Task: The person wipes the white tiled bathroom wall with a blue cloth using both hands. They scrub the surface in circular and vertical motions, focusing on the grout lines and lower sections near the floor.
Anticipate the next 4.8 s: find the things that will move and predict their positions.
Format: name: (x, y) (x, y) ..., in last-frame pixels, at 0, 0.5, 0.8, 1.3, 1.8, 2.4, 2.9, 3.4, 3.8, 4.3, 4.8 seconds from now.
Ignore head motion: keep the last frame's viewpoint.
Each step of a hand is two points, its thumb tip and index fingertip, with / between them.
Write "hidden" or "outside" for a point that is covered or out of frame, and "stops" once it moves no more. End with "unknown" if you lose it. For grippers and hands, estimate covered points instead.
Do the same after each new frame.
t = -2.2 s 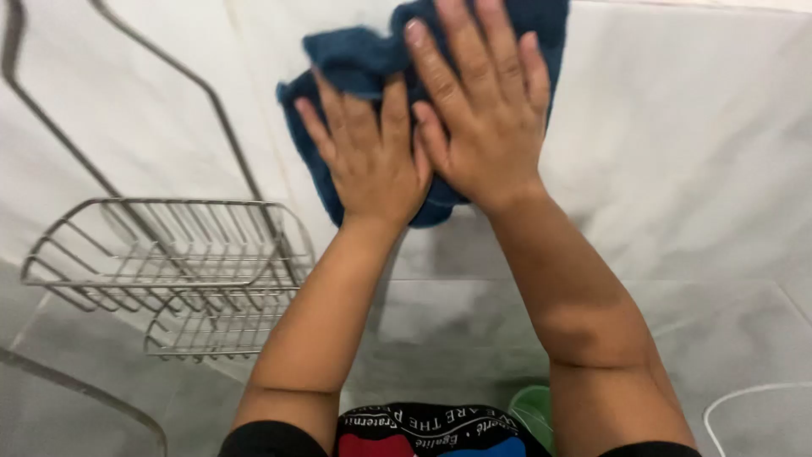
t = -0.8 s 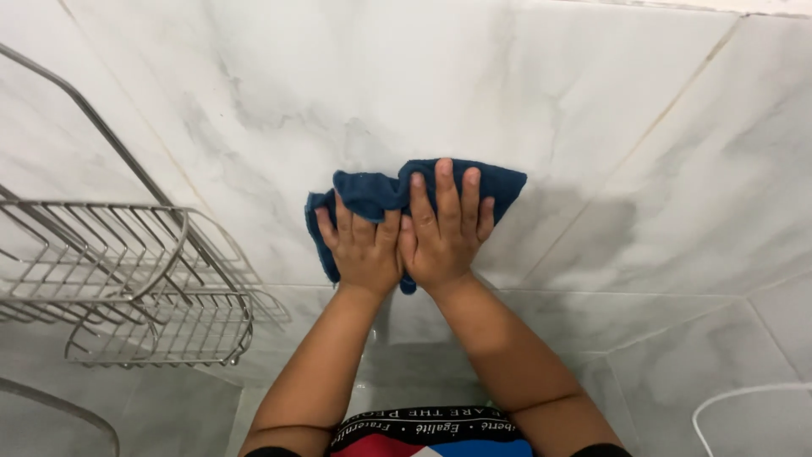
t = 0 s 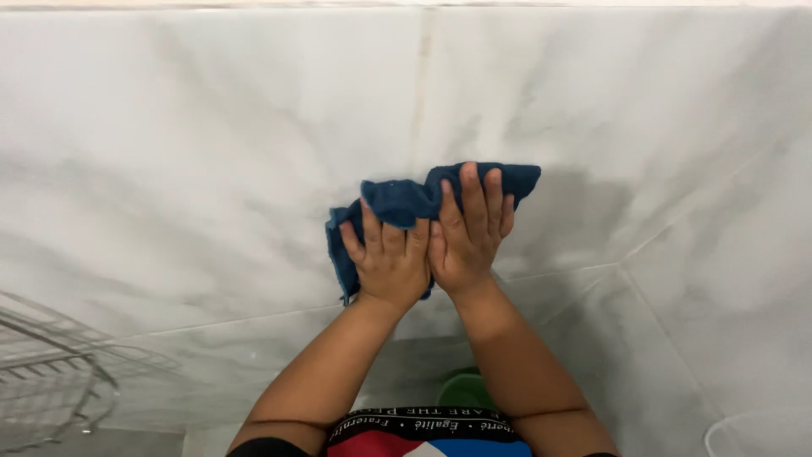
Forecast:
blue cloth: (428, 209) (488, 204) (427, 204) (288, 217) (340, 183) (525, 169) (472, 100) (266, 98) (246, 152) (414, 177) (523, 208)
left hand: (421, 223)/(423, 191) (487, 228)/(498, 195) (419, 234)/(434, 201) (291, 245)/(298, 223) (352, 208)/(342, 179) (517, 197)/(531, 162) (467, 141)/(465, 97) (284, 144)/(246, 100) (273, 182)/(234, 152) (423, 203)/(415, 178) (514, 234)/(528, 205)
right hand: (429, 223)/(435, 178) (492, 211)/(518, 166) (428, 216)/(454, 165) (274, 234)/(290, 177) (336, 199)/(331, 142) (525, 184)/(540, 129) (471, 116)/(500, 41) (258, 110)/(235, 26) (237, 173)/(217, 103) (416, 199)/(414, 141) (527, 226)/(550, 177)

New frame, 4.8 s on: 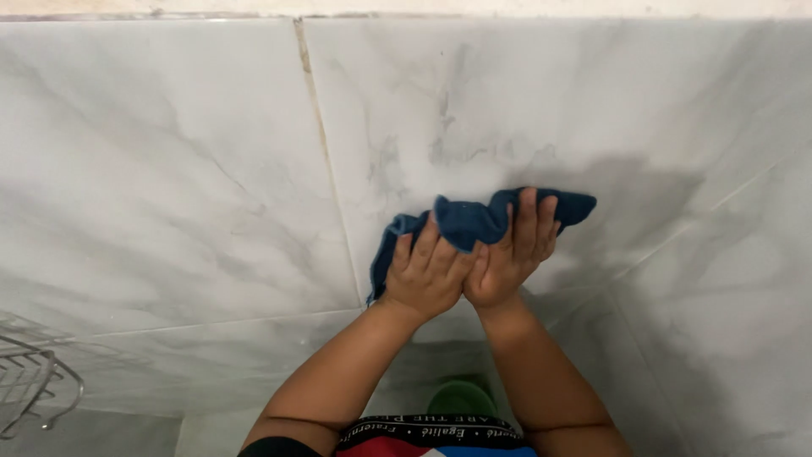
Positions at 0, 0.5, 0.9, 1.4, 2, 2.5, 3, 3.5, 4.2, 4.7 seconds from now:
blue cloth: (476, 228) (356, 251) (224, 262) (233, 257) (397, 256) (369, 278) (237, 290) (131, 274) (280, 227) (168, 182)
left hand: (464, 255)/(481, 225) (342, 282)/(365, 252) (220, 288)/(234, 264) (249, 276)/(242, 253) (393, 276)/(402, 260) (346, 313)/(368, 283) (220, 321)/(235, 295) (168, 285)/(143, 266) (277, 254)/(274, 219) (183, 209)/(167, 162)
right hand: (480, 248)/(504, 197) (360, 270)/(385, 224) (214, 280)/(232, 232) (225, 276)/(223, 234) (400, 276)/(416, 232) (380, 289)/(413, 254) (229, 309)/(258, 268) (112, 291)/(83, 257) (283, 243)/(298, 194) (151, 204)/(154, 124)

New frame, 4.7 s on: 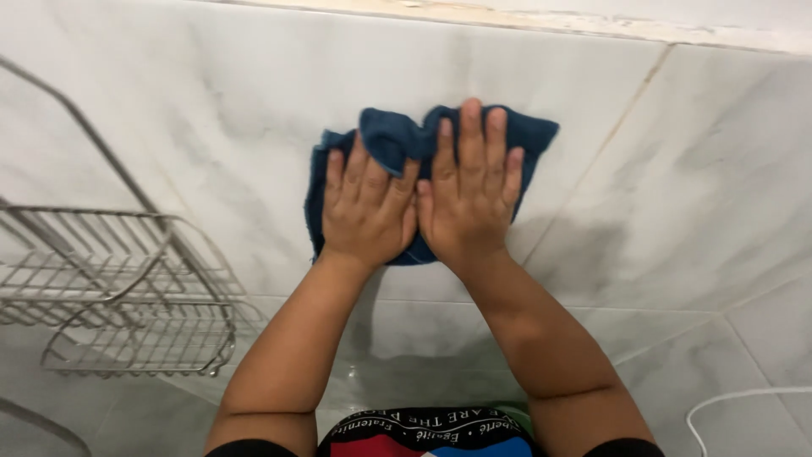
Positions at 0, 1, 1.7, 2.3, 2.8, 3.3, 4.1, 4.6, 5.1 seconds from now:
blue cloth: (425, 165) (274, 103) (631, 112) (689, 179) (562, 209) (534, 225) (547, 218) (586, 229) (586, 202)
left hand: (418, 190)/(424, 149) (288, 114)/(239, 71) (629, 120)/(640, 71) (696, 195)/(704, 170) (557, 229)/(578, 193) (530, 249)/(545, 217) (545, 236)/(560, 212) (573, 252)/(593, 232) (563, 234)/(564, 215)
right hand: (417, 180)/(440, 116) (268, 99)/(240, 34) (634, 111)/(675, 46) (700, 193)/(764, 148) (559, 217)/(598, 178) (539, 234)/(557, 199) (547, 225)/(558, 196) (577, 255)/(623, 209) (586, 205)/(629, 166)

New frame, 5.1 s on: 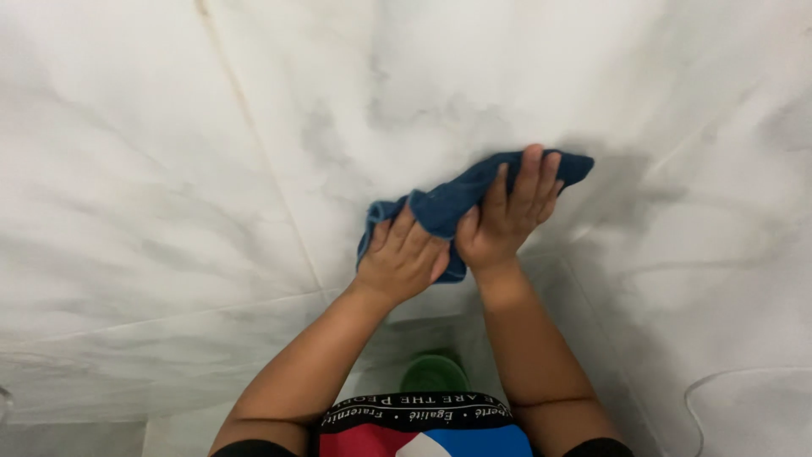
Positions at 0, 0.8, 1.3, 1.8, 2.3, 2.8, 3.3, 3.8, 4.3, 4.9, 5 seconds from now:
blue cloth: (463, 203) (412, 182) (559, 133) (662, 93) (644, 77) (448, 74) (189, 125) (239, 203) (359, 233) (325, 257) (300, 262)
left hand: (447, 243)/(446, 220) (422, 245)/(404, 204) (546, 189)/(556, 145) (618, 154)/(669, 102) (611, 127)/(650, 57) (452, 124)/(466, 38) (219, 161)/(155, 96) (282, 293)/(220, 201) (378, 281)/(346, 224) (335, 302)/(304, 249) (315, 305)/(285, 253)
right hand: (463, 208)/(499, 156) (399, 195)/(397, 141) (553, 136)/(567, 74) (653, 71)/(725, 19) (676, 66)/outside (465, 67)/outside (192, 146)/(162, 87) (231, 273)/(235, 165) (355, 284)/(346, 228) (320, 309)/(307, 249) (296, 315)/(276, 258)

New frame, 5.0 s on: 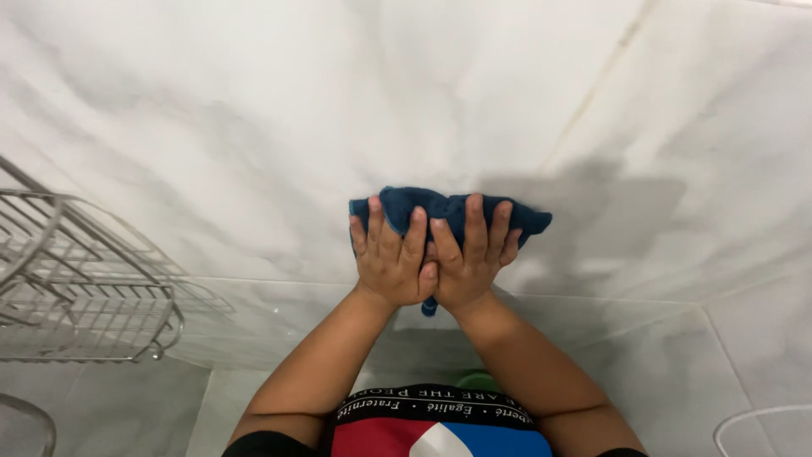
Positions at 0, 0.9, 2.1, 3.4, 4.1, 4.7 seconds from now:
blue cloth: (441, 222) (415, 257) (437, 290) (419, 249) (419, 172) (236, 183)
left hand: (436, 266)/(424, 211) (414, 298)/(395, 254) (429, 321)/(438, 295) (423, 279)/(409, 242) (414, 209)/(424, 149) (262, 260)/(212, 157)
right hand: (432, 271)/(432, 213) (404, 295)/(396, 260) (432, 296)/(432, 292) (416, 277)/(405, 246) (405, 190)/(423, 139) (200, 237)/(196, 154)

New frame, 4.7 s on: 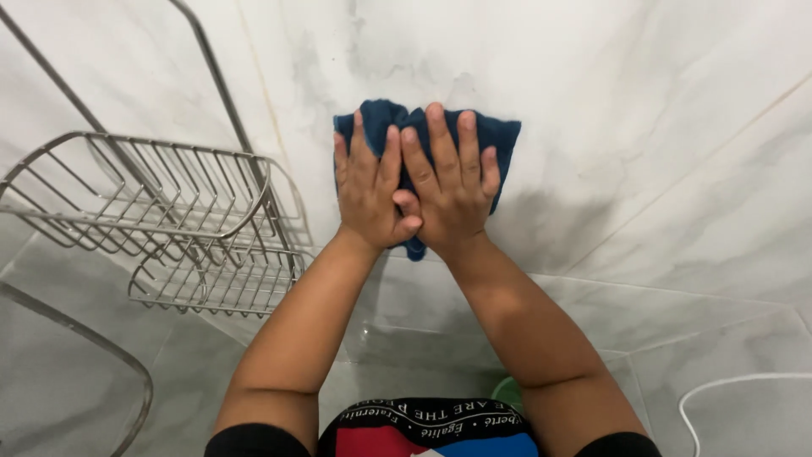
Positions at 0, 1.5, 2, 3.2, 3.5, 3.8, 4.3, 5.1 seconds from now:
blue cloth: (421, 155) (582, 155) (427, 161) (739, 113) (651, 153) (548, 149) (399, 177) (568, 265)
left hand: (427, 227)/(396, 132) (572, 254)/(581, 148) (436, 235)/(407, 146) (790, 156)/outside (678, 192)/(709, 131) (555, 177)/(562, 118) (398, 205)/(381, 151) (564, 293)/(573, 263)
right hand: (388, 201)/(398, 126) (528, 230)/(596, 134) (391, 213)/(405, 136) (719, 116)/outside (620, 147)/(700, 135) (534, 170)/(574, 123) (390, 206)/(383, 162) (559, 287)/(571, 264)

